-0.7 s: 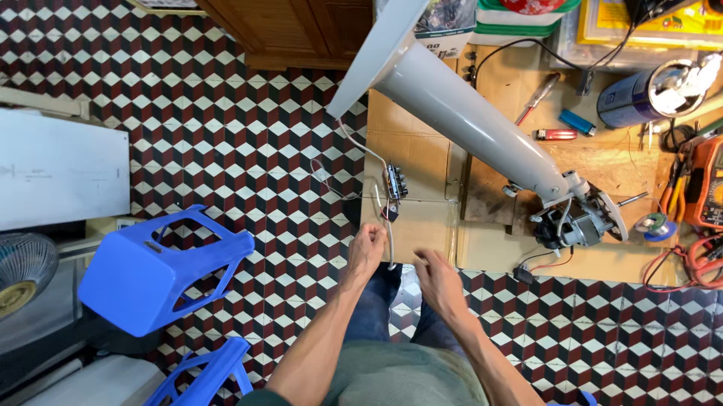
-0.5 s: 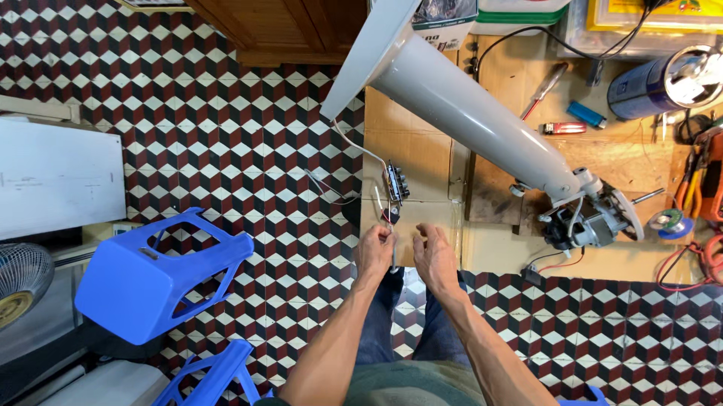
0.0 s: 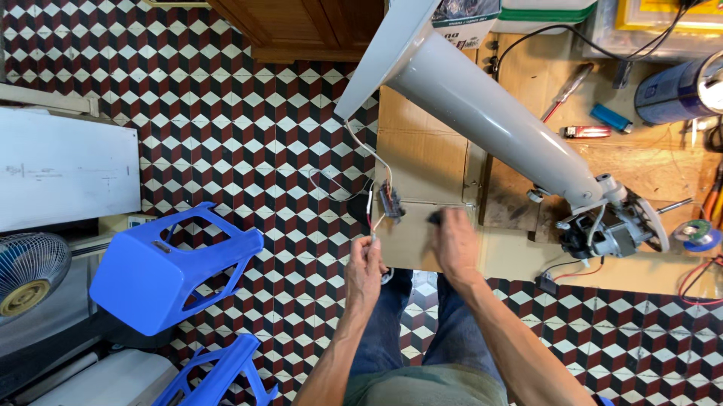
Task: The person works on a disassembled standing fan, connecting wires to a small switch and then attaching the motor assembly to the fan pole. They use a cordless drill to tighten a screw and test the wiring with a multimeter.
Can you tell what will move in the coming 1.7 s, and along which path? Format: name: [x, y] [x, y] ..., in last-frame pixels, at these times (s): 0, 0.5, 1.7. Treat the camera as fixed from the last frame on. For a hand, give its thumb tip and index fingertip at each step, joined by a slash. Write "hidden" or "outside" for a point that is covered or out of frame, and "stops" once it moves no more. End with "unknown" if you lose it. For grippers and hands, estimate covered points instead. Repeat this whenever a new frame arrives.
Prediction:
fan switch block with attached wires: [390, 202] [364, 227] [410, 218]
left hand: [377, 243]/[378, 246] [349, 259]/[355, 254] [376, 221]/[377, 219]
right hand: [434, 227]/[442, 212] [385, 244]/[364, 253] [410, 247]/[399, 242]

